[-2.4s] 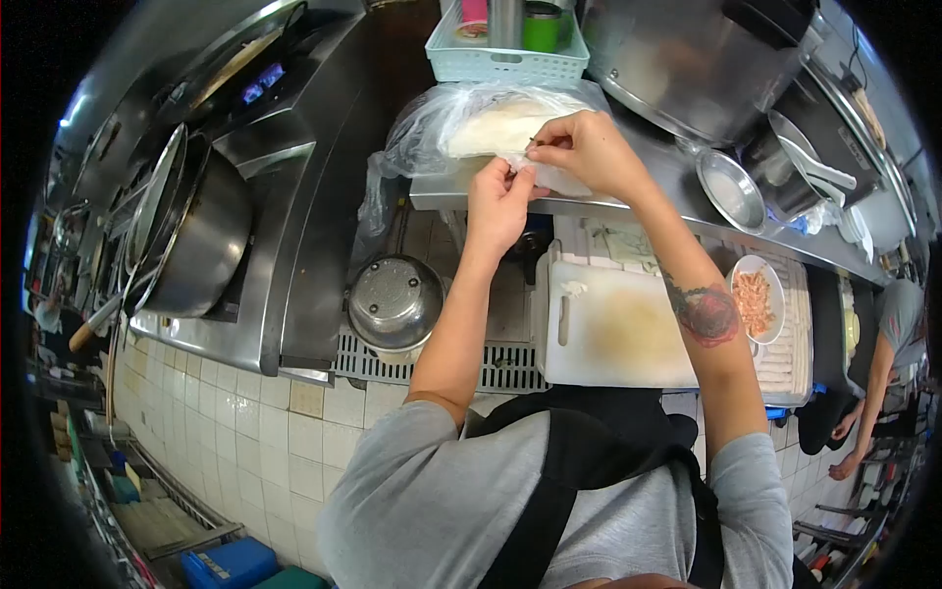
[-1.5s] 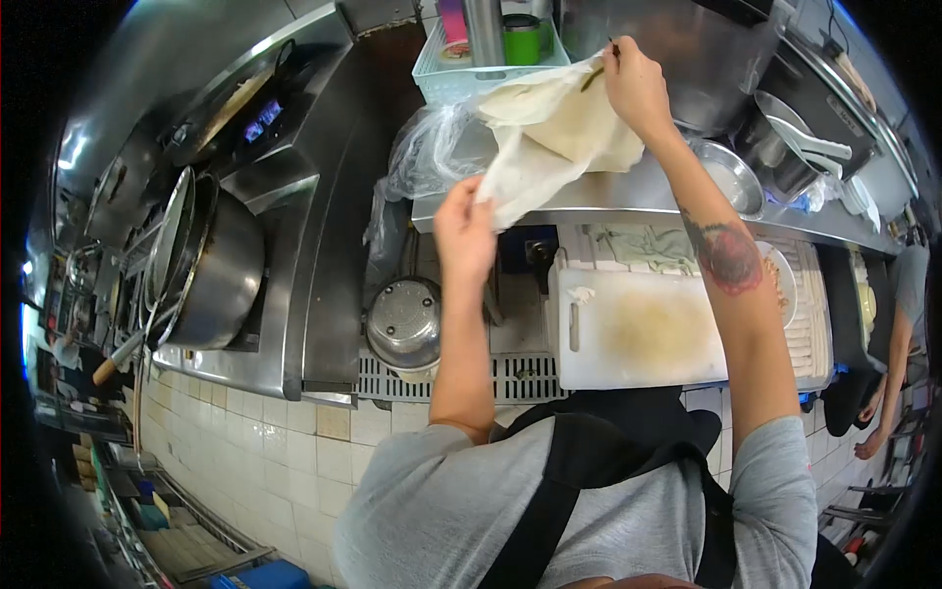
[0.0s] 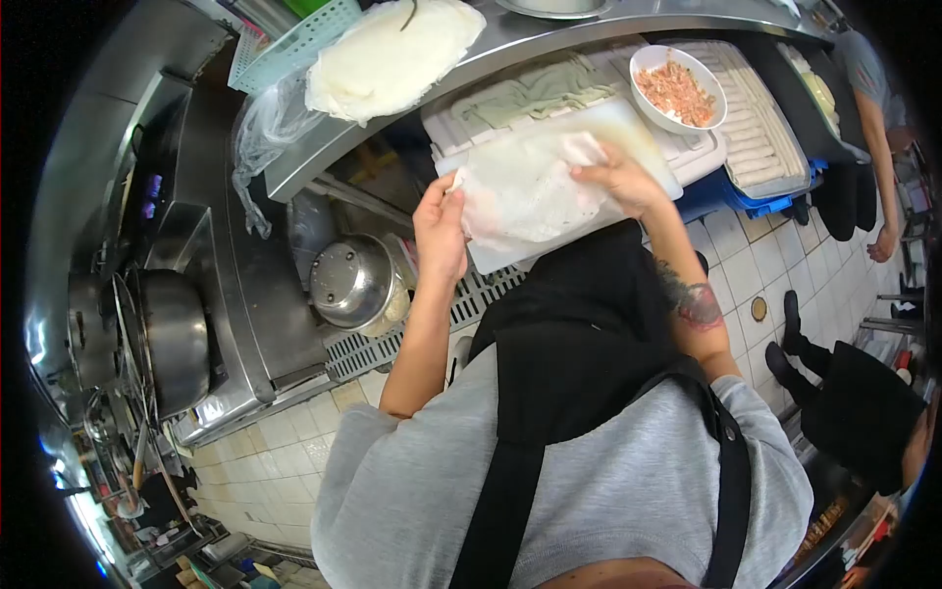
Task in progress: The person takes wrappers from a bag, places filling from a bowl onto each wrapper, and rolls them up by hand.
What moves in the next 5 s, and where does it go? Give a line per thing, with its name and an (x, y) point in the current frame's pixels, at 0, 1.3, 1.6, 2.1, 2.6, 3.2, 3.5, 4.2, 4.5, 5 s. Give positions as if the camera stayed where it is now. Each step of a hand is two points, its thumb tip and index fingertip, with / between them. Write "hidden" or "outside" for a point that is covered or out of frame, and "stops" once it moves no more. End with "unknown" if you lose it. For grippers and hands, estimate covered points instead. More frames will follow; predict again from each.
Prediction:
thin round wrapper sheet: (530, 191) (576, 161) (593, 99) (575, 181) (591, 189) (572, 179) stops
left hand: (459, 188)/(463, 173) (580, 87)/(580, 79) (551, 90)/(560, 84) (570, 252)/(571, 245) (563, 206)/(562, 187) (571, 194)/(557, 146) (554, 192)/(543, 149) (547, 188)/(535, 143) (547, 187)/(533, 143) (524, 203)/(520, 185)
right hand: (572, 170)/(566, 146) (608, 123)/(603, 99) (651, 114)/(646, 99) (641, 207)/(630, 201) (655, 193)/(639, 192) (544, 21)/(558, 15) (555, 16)/(558, 10) (543, 142)/(562, 114) (593, 180)/(628, 151) (555, 27)/(559, 2)

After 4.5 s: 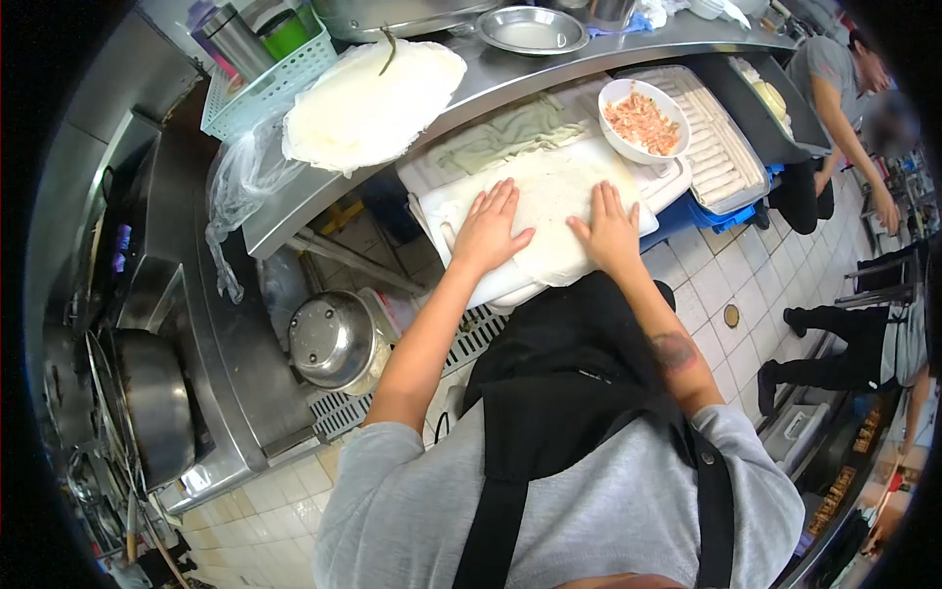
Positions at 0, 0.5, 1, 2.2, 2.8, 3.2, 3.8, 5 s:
left hand: (529, 231)/(512, 188) (510, 249)/(505, 231) (502, 281)/(493, 251) (497, 279)/(494, 241) (498, 280)/(505, 261) (499, 280)/(503, 265) (502, 280)/(507, 264) (516, 291)/(510, 266)
right hand: (572, 219)/(603, 188) (539, 71)/(543, 44) (519, 95)/(518, 68) (507, 88)/(503, 56) (506, 197)/(492, 173) (503, 208)/(502, 166) (519, 214)/(509, 187) (601, 125)/(617, 116)

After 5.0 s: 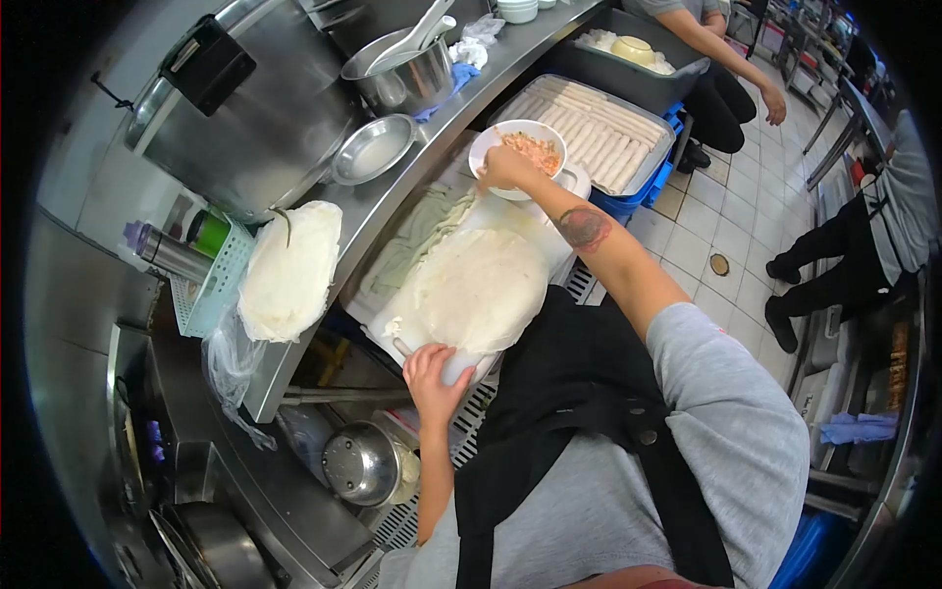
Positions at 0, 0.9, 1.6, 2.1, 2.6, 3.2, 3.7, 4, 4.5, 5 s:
portion of pink filling: (484, 180) (475, 313) (482, 300) (485, 308) (482, 302) (483, 304) (491, 297) (488, 299) (498, 288) (485, 300)
left hand: (470, 370)/(452, 354) (468, 359)/(447, 339) (477, 312)/(472, 299) (479, 308)/(477, 300) (487, 312)/(477, 294) (469, 326)/(463, 314) (481, 305)/(477, 301) (481, 316)/(471, 305) (505, 295)/(498, 277) (515, 281)/(509, 270)
right hand: (480, 188)/(491, 170) (491, 314)/(482, 308) (495, 306)/(481, 293) (487, 301)/(487, 295) (494, 314)/(476, 295) (504, 302)/(483, 288) (506, 283)/(501, 280) (510, 289)/(491, 273) (518, 290)/(501, 281) (527, 273)/(517, 262)

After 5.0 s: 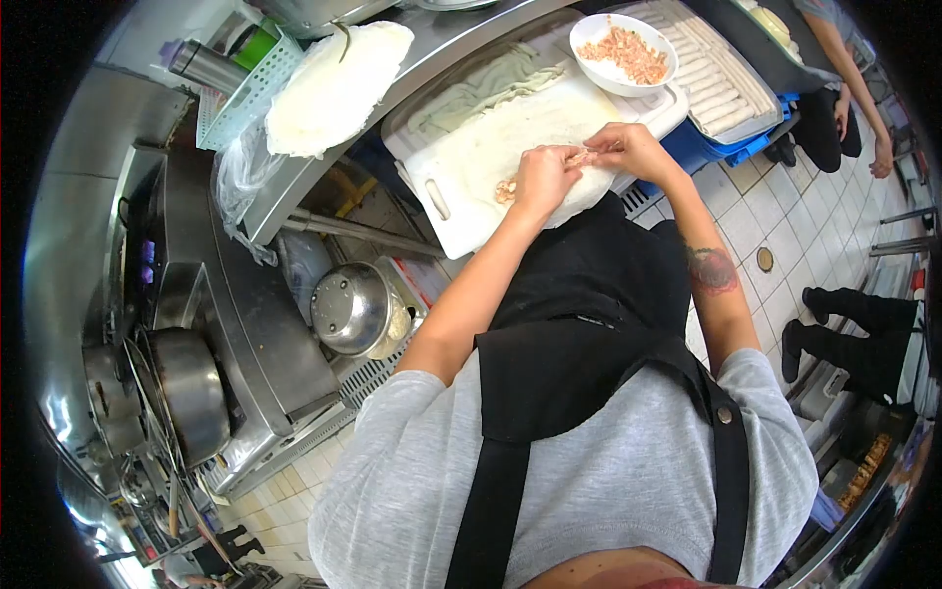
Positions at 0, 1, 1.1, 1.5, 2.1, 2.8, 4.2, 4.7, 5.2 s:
portion of pink filling: (542, 172) (546, 172) (546, 172) (546, 172) (546, 172) (512, 183) (512, 186) (547, 173) (550, 171)
left hand: (581, 166)/(578, 152) (507, 204)/(509, 178) (507, 201)/(510, 178) (508, 204)/(503, 166) (509, 206)/(502, 170) (518, 196)/(506, 172) (522, 202)/(505, 155) (527, 198)/(520, 175) (519, 193)/(515, 179)
right hand: (596, 163)/(590, 148) (609, 103)/(622, 84) (610, 101)/(622, 86) (599, 85)/(611, 76) (573, 49)/(580, 47) (525, 180)/(518, 172) (528, 194)/(514, 175) (554, 102)/(551, 104) (606, 69)/(624, 82)

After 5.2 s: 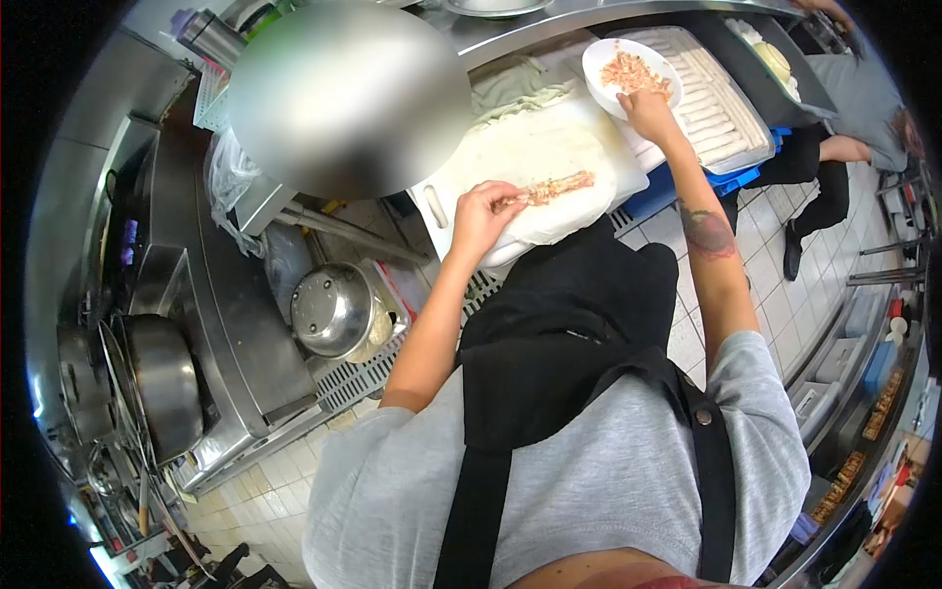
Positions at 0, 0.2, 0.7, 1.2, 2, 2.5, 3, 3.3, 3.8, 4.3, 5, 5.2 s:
portion of pink filling: (552, 188) (550, 188) (549, 189) (546, 189) (531, 197) (538, 193) (547, 190) (542, 193) (529, 196) (524, 197) (545, 193) (549, 191)
left hand: (520, 207)/(517, 193) (523, 205)/(520, 191) (521, 207)/(517, 192) (522, 211)/(518, 187) (524, 204)/(524, 193) (548, 211)/(545, 177) (538, 203)/(536, 184) (522, 215)/(521, 194) (514, 213)/(514, 192) (497, 214)/(498, 192) (507, 211)/(505, 206) (510, 206)/(508, 199)
right hand: (615, 93)/(629, 107) (622, 92)/(621, 100) (623, 105)/(627, 105) (636, 124)/(632, 110) (541, 206)/(538, 194) (555, 195)/(555, 187) (568, 191)/(564, 177) (567, 201)/(557, 179) (555, 207)/(552, 184) (517, 216)/(526, 201) (586, 187)/(587, 180) (587, 189)/(587, 178)

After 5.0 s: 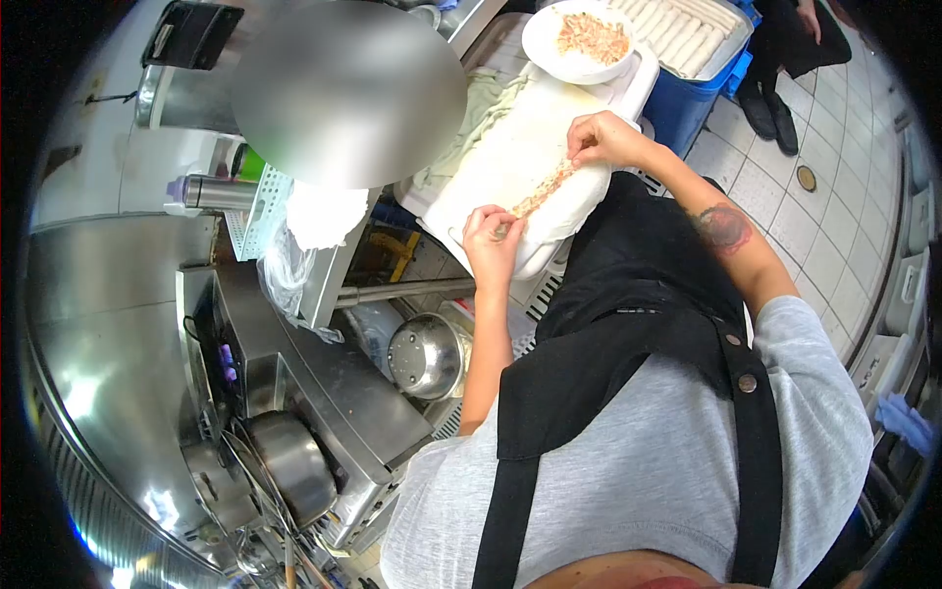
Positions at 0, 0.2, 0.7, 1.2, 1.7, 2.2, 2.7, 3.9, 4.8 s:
portion of pink filling: (543, 190) (547, 186) (550, 183) (546, 183) (538, 197) (529, 201) (559, 173) (542, 189) (548, 185)
left hand: (516, 223)/(511, 220) (518, 217)/(513, 211) (530, 216)/(522, 200) (572, 174)/(566, 163) (591, 157)/(579, 145) (510, 225)/(508, 212) (512, 227)/(505, 213) (521, 219)/(507, 201) (540, 234)/(501, 205)
right hand: (577, 165)/(575, 158) (581, 166)/(576, 155) (584, 169)/(570, 155) (590, 162)/(574, 150) (593, 149)/(589, 144) (554, 198)/(532, 175) (526, 225)/(521, 208) (582, 164)/(574, 153) (598, 213)/(576, 204)

